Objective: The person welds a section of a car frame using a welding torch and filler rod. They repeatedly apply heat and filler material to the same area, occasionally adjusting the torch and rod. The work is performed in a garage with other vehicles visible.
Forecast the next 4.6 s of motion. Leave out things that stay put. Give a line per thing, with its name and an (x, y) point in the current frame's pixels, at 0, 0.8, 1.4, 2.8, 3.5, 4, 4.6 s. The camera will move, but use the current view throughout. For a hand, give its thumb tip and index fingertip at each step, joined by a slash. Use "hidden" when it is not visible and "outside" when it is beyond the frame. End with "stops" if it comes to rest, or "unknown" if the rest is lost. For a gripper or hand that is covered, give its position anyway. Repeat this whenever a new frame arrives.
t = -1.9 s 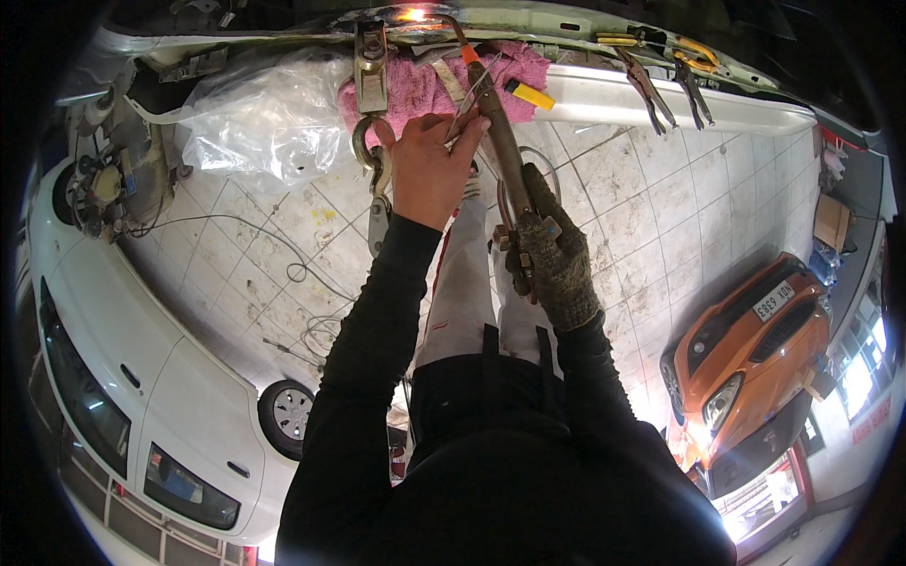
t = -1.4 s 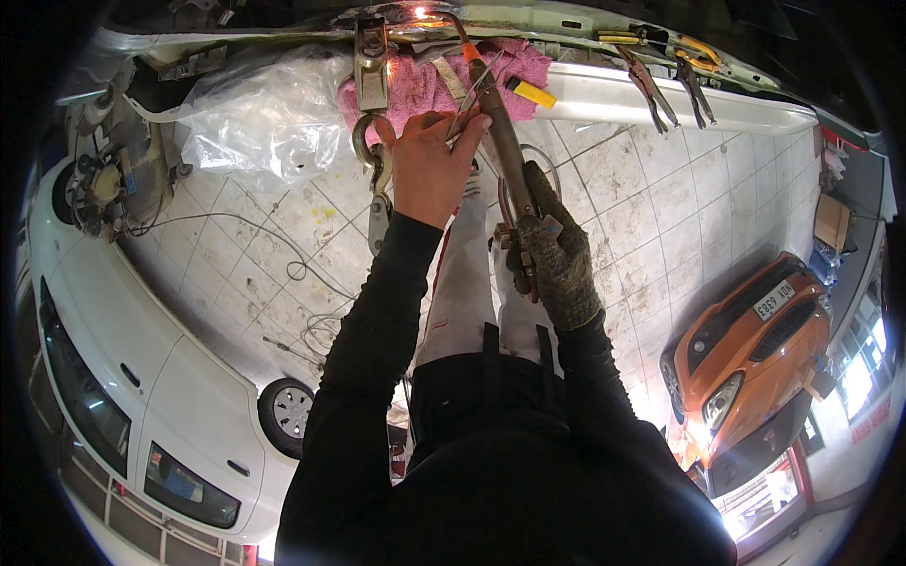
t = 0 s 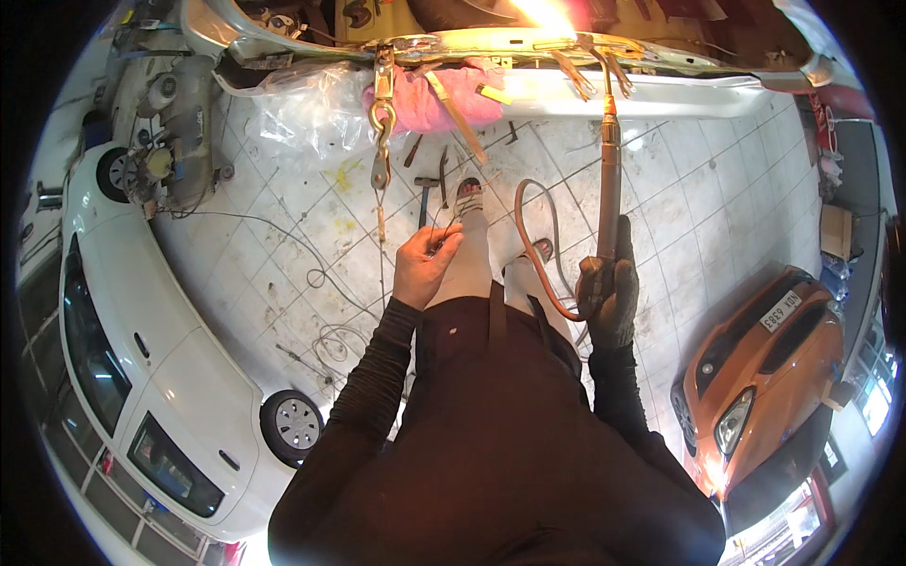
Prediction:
gas welding torch: (610, 184) (680, 283) (636, 294) (642, 292) (544, 154) (480, 125) (469, 121)
thin bent filler rod: (450, 224) (398, 289) (389, 285) (396, 273) (415, 147) (460, 112) (454, 99)
left hand: (457, 240)/(456, 228) (416, 314)/(411, 298) (435, 303)/(433, 290) (414, 294)/(415, 282) (434, 166)/(433, 156) (465, 135)/(463, 121) (457, 124)/(456, 112)
right hand: (630, 261)/(620, 226) (682, 344)/(675, 299) (631, 363)/(634, 316) (638, 358)/(638, 316) (554, 226)/(556, 196) (487, 186)/(496, 168) (474, 176)/(486, 159)

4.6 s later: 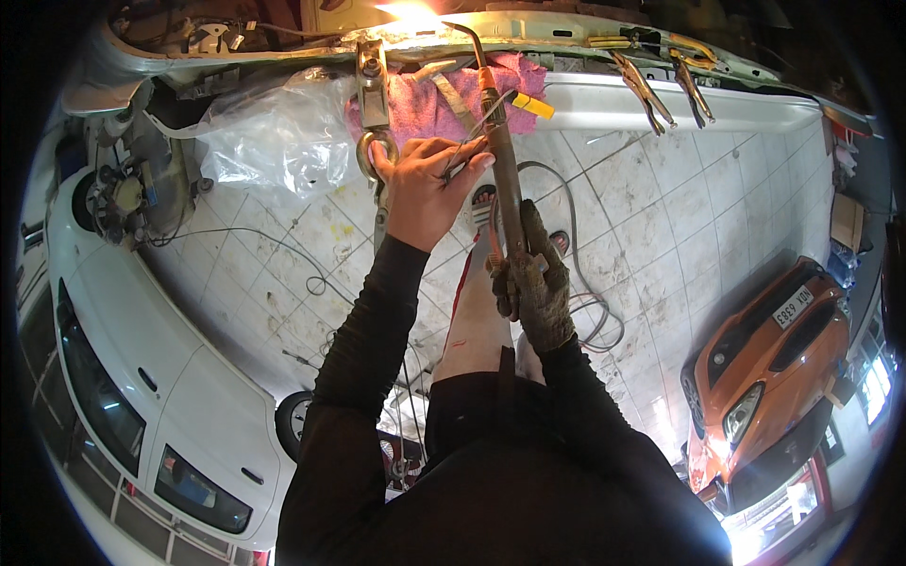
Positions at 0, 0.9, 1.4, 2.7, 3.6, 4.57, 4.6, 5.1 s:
left hand: (486, 164)/(483, 144) (483, 151)/(464, 148) (483, 150)/(466, 148) (477, 150)/(469, 138) stops
right hand: (518, 251)/(525, 209) (519, 234)/(522, 195) stops

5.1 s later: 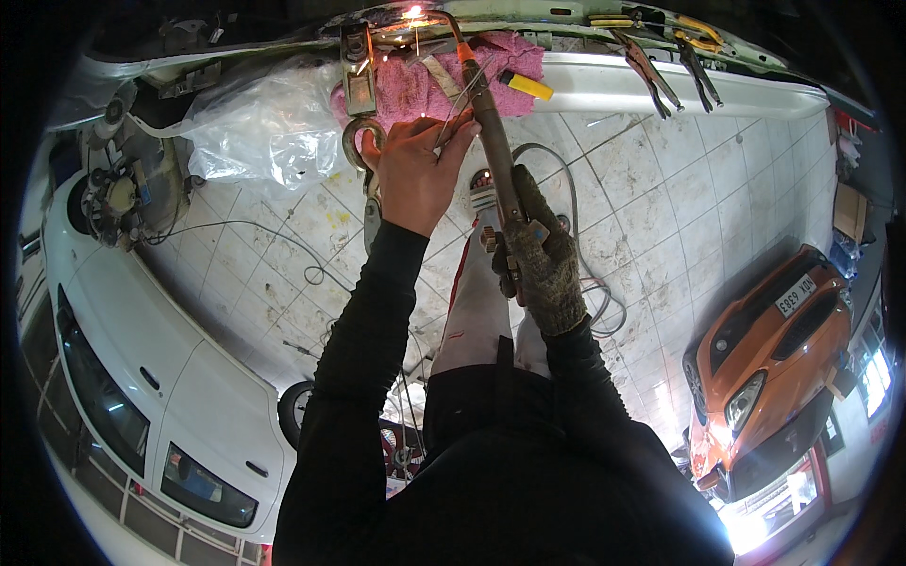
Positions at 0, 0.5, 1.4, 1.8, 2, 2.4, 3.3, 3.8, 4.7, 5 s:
gas welding torch: (494, 141) (493, 141) (625, 169) (703, 299) (712, 364) (710, 392) (618, 241) (550, 134) (510, 131) (550, 141)
thin bent filler rod: (462, 102) (459, 103) (436, 130) (478, 286) (503, 325) (447, 342) (464, 243) (434, 150) (471, 111) (469, 138)
left hand: (473, 132)/(468, 118) (472, 132)/(465, 116) (452, 141)/(453, 127) (501, 300)/(486, 272) (510, 340)/(497, 324) (470, 350)/(460, 344) (506, 263)/(497, 237) (455, 152)/(448, 133) (491, 150)/(485, 125) (488, 165)/(486, 140)
right hand: (512, 221)/(517, 180) (511, 219)/(516, 180) (622, 294)/(626, 240) (665, 378)/(696, 334) (692, 420)/(698, 376) (694, 434)/(699, 390) (622, 357)/(620, 289) (571, 263)/(573, 208) (544, 243)/(542, 202) (576, 267)/(575, 210)

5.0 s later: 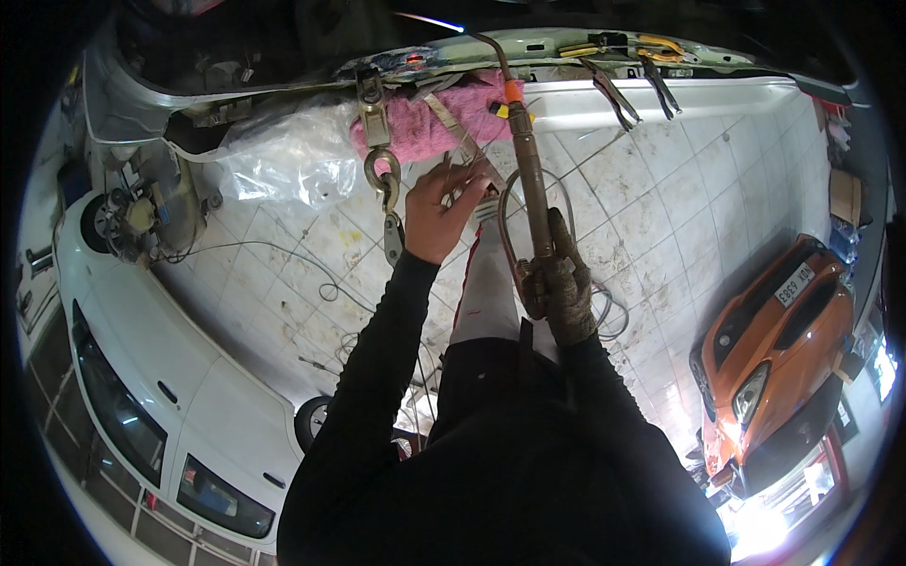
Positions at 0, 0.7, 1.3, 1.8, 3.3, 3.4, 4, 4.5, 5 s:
gas welding torch: (528, 161) (662, 254) (697, 300) (703, 303) (703, 246) (709, 250) (722, 225) (699, 159) (611, 65)
thin bent filler rod: (464, 163) (473, 275) (501, 346) (493, 364) (422, 266) (426, 268) (453, 271) (430, 301) (377, 247)
left hand: (481, 184)/(478, 164) (491, 285)/(482, 274) (522, 350)/(510, 337) (517, 364)/(503, 350) (447, 283)/(443, 268) (451, 281)/(446, 269) (479, 272)/(468, 267) (450, 296)/(439, 291) (381, 242)/(383, 252)
right hand: (553, 258)/(554, 216) (650, 339)/(661, 289) (695, 361)/(692, 311) (700, 358)/(698, 312) (669, 324)/(707, 286) (672, 324)/(706, 287) (721, 310)/(716, 258) (726, 235)/(705, 179) (672, 129)/(639, 105)

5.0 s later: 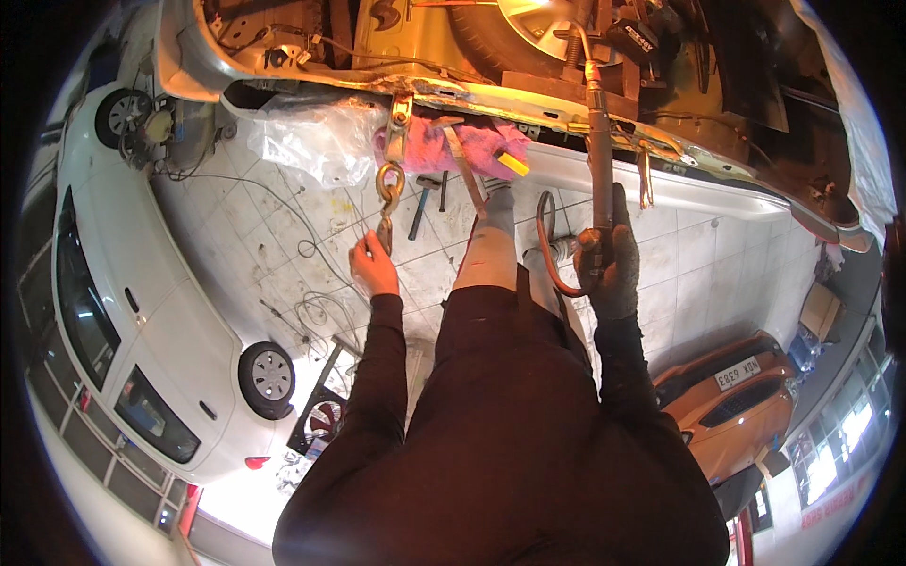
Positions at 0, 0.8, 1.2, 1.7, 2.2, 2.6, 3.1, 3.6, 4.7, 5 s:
gas welding torch: (600, 158) (591, 136) (580, 150) (500, 172) (518, 174) (529, 175) (539, 193) (522, 175) (533, 163) (528, 170)
thin bent filler rod: (365, 233) (365, 234) (362, 248) (340, 249) (318, 267) (350, 160) (376, 102) (371, 75) (357, 55) (344, 62)
left hand: (370, 231)/(369, 238) (376, 246)/(378, 251) (367, 249)/(373, 257) (342, 253)/(349, 258) (312, 272)/(318, 287) (351, 182)/(341, 169) (366, 134)/(359, 115) (352, 95)/(357, 85) (341, 83)/(344, 73) (327, 86)/(328, 77)
right hand: (625, 228)/(614, 195) (614, 203)/(605, 189) (608, 216)/(589, 206) (543, 232)/(520, 223) (555, 242)/(535, 229) (560, 245)/(540, 227) (569, 256)/(538, 235) (557, 244)/(527, 224) (567, 223)/(536, 212) (558, 239)/(531, 224)

